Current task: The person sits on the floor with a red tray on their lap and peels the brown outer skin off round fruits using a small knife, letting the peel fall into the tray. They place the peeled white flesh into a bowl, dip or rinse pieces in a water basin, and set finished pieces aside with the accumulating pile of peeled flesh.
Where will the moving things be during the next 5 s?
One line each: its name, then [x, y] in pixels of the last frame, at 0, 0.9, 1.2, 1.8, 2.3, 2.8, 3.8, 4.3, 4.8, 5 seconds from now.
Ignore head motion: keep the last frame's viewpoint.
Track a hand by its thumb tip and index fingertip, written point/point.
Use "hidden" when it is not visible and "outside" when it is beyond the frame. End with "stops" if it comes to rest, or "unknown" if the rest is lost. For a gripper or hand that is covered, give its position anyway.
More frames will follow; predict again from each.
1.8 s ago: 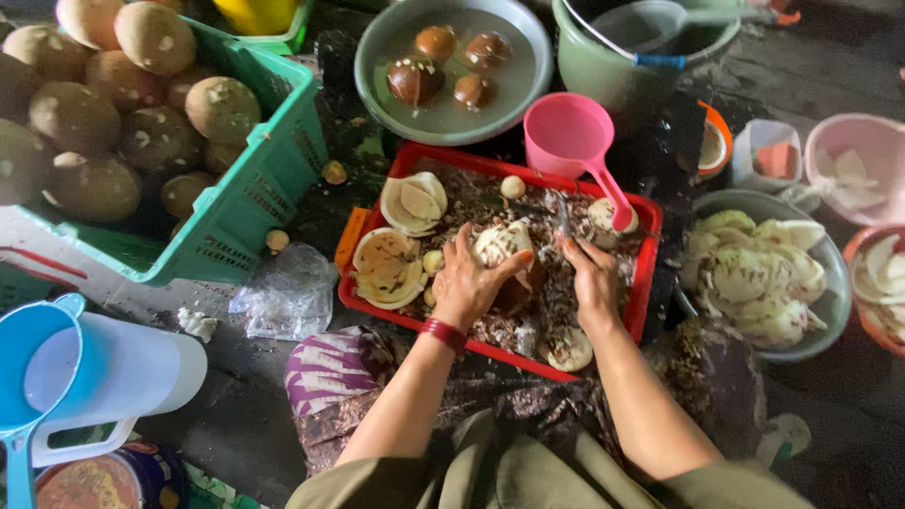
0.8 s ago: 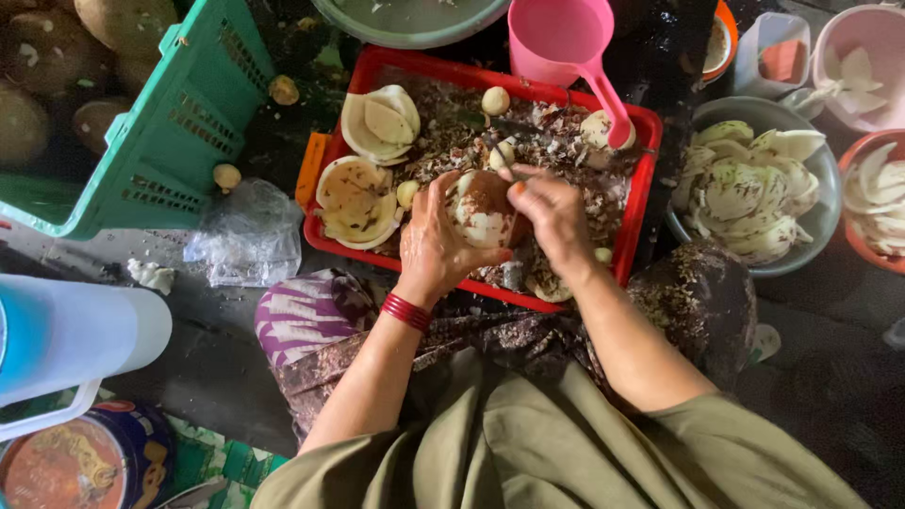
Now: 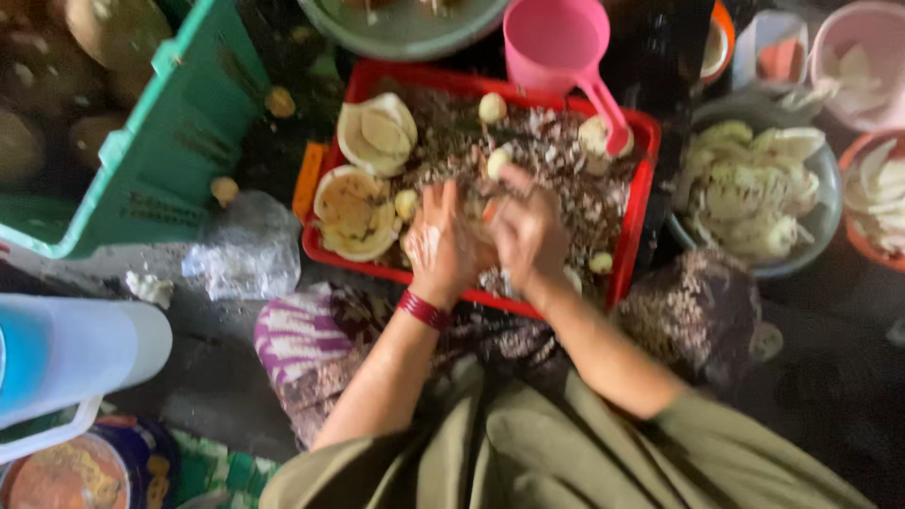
partly peeled coconut: [474, 230] [493, 224] [485, 217] [475, 227] [474, 224] [480, 229] [481, 226] [487, 227] [477, 215] [479, 219]
left hand: [498, 239]/[468, 181] [512, 262]/[474, 190] [517, 257]/[466, 176] [504, 239]/[463, 175] [510, 252]/[474, 185] [493, 263]/[473, 191] [500, 249]/[477, 184] [499, 260]/[485, 181] [505, 239]/[477, 176] [504, 231]/[476, 170]
right hand: [504, 192]/[503, 184] [511, 179]/[495, 178] [510, 183]/[492, 186] [505, 211]/[504, 199] [496, 199]/[492, 198] [507, 186]/[490, 186] [505, 197]/[498, 200] [528, 185]/[505, 184] [512, 185]/[499, 180] [504, 201]/[496, 192]

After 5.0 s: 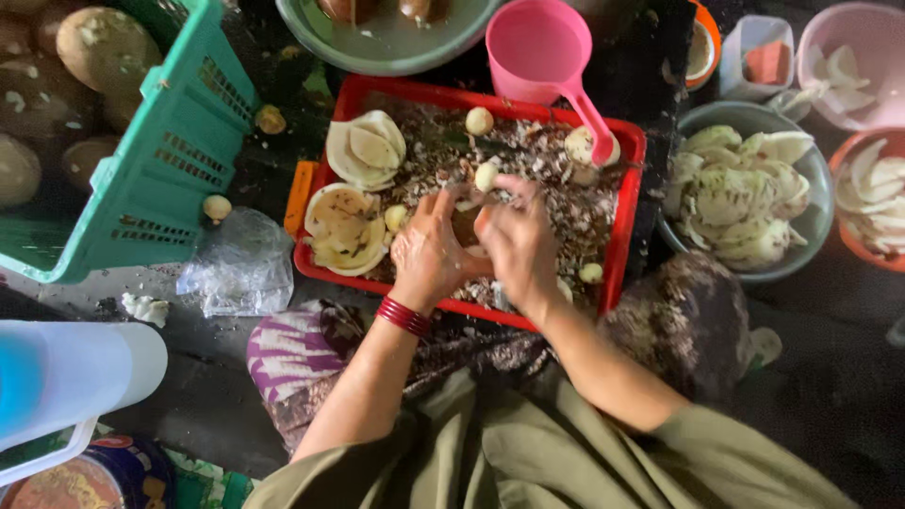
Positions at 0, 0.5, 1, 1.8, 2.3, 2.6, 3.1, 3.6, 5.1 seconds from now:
small dark peeling knife: hidden hidden hidden [499, 181] [456, 221] [468, 210] [485, 194] [499, 181] hidden
left hand: [493, 238]/[464, 177] [498, 260]/[461, 188] [501, 262]/[454, 184] [492, 281]/[471, 186] [490, 242]/[465, 175] [492, 258]/[466, 184] [487, 271]/[469, 194] [483, 274]/[483, 197] [499, 265]/[466, 186]
right hand: [493, 208]/[486, 199] [484, 219]/[484, 215] [489, 209]/[480, 193] [511, 197]/[496, 190] [493, 203]/[492, 191] [494, 209]/[493, 193] [480, 201]/[476, 187] [507, 185]/[497, 187] [506, 199]/[497, 189]

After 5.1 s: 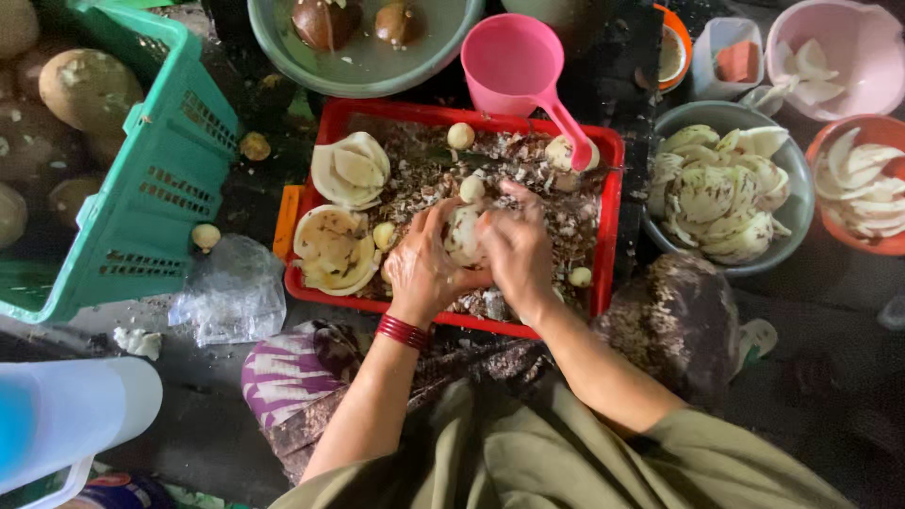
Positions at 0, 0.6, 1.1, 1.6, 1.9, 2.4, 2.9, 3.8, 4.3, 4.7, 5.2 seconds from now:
small dark peeling knife: hidden hidden [482, 186] [482, 183] [482, 181] [483, 178] [510, 178] [489, 190] [469, 200] [472, 197] [474, 193]
left hand: [490, 275]/[452, 200] [474, 284]/[471, 209] [499, 269]/[427, 195] [483, 234]/[445, 201] [491, 270]/[451, 210] [487, 267]/[463, 213] [467, 256]/[404, 207] [451, 257]/[386, 197] [471, 257]/[424, 190] [492, 275]/[440, 197] [486, 259]/[455, 195]
right hand: [492, 210]/[483, 200] [505, 195]/[495, 190] [491, 210]/[478, 205] [483, 214]/[484, 215] [483, 210]/[481, 210] [499, 202]/[486, 204] [523, 191]/[503, 200] [505, 214]/[495, 215] [500, 224]/[489, 220] [485, 222]/[480, 222] [475, 225]/[467, 211]

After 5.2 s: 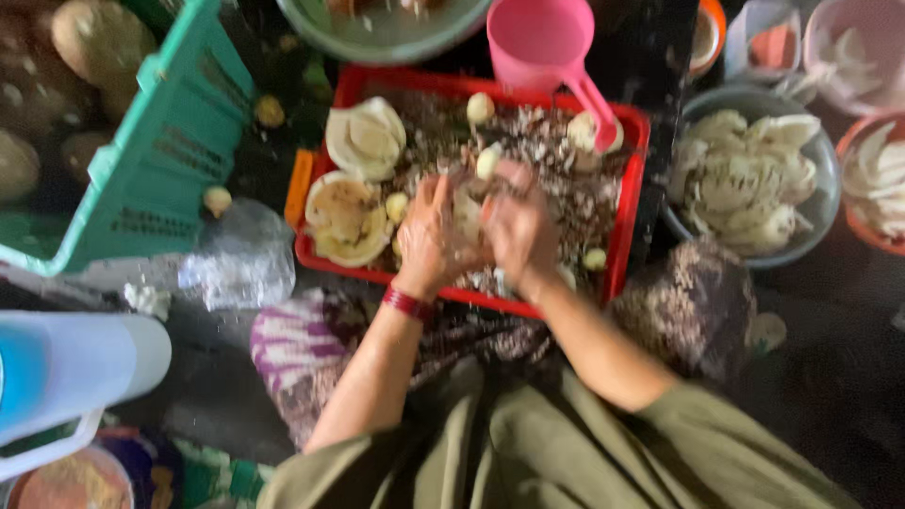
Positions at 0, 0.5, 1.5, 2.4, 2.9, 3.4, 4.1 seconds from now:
small dark peeling knife: [491, 173] [494, 169] [512, 171] [503, 160] [495, 160] [448, 197] hidden
left hand: [499, 240]/[472, 173] [499, 255]/[469, 172] [483, 271]/[485, 188] [499, 250]/[462, 172] [503, 247]/[446, 160] [500, 219]/[484, 162] [494, 215]/[467, 154]
right hand: [491, 205]/[483, 190] [493, 188]/[492, 192] [520, 184]/[505, 181] [515, 175]/[500, 172] [503, 194]/[488, 199] [488, 200]/[490, 195] [486, 202]/[486, 200]

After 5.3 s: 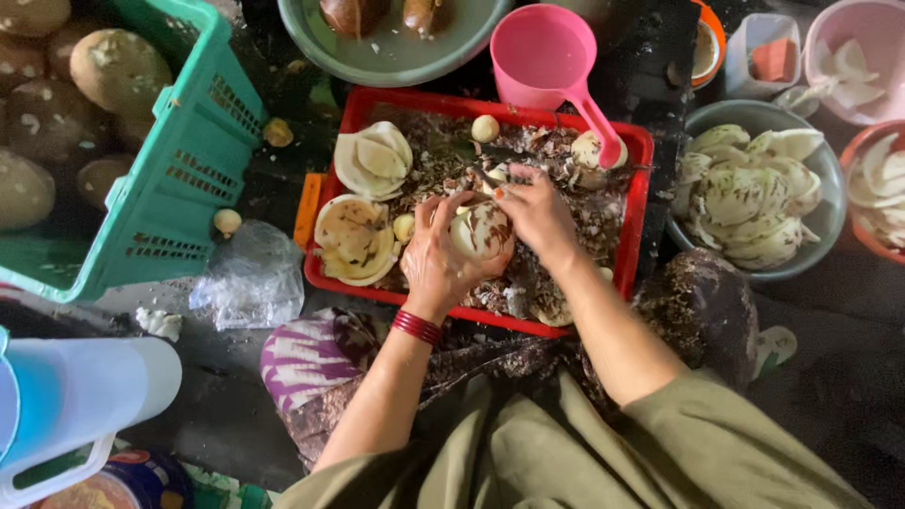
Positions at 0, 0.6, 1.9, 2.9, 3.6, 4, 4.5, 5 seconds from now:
small dark peeling knife: [488, 180] hidden [486, 198] [536, 182] [513, 180] stops
left hand: [503, 260]/[469, 202] [513, 263]/[461, 203] [506, 246]/[476, 195] [471, 261]/[449, 198] [506, 256]/[465, 188] [495, 253]/[467, 198] [501, 254]/[475, 201] [518, 258]/[499, 194]
right hand: [485, 206]/[480, 200] [497, 213]/[494, 215] [501, 202]/[496, 197] [529, 220]/[524, 216] [513, 208]/[498, 205] [502, 207]/[501, 202] [498, 215]/[502, 200] [518, 195]/[501, 195]

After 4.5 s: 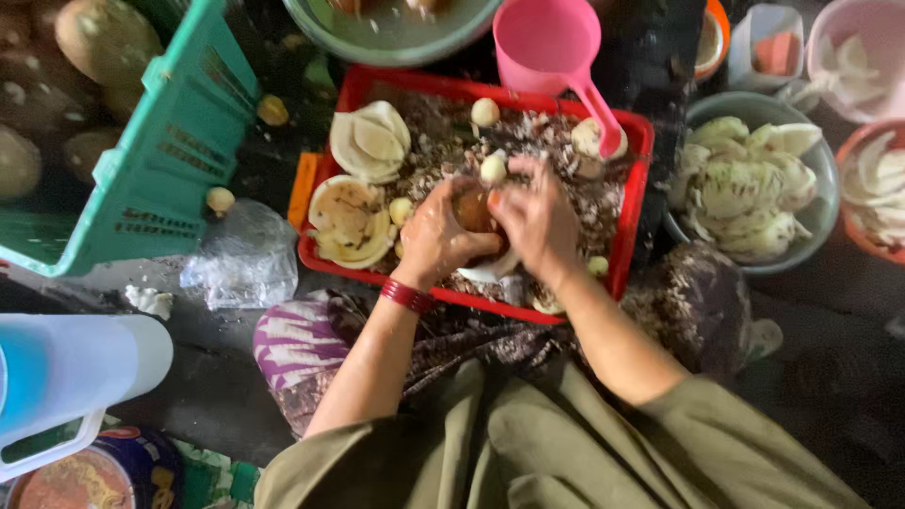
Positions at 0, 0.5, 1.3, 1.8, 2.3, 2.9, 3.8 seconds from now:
small dark peeling knife: [511, 172] [511, 173] [490, 175] hidden hidden [439, 214] [498, 176]
left hand: [498, 245]/[473, 191] [515, 250]/[498, 184] [505, 244]/[472, 187] [511, 250]/[468, 185] [512, 242]/[475, 185] [500, 227]/[478, 175] [496, 262]/[471, 191]
right hand: [496, 206]/[500, 191] [516, 186]/[500, 186] [503, 204]/[495, 206] [498, 203]/[495, 199] [494, 198]/[493, 191] [477, 212]/[474, 194] [506, 187]/[498, 200]

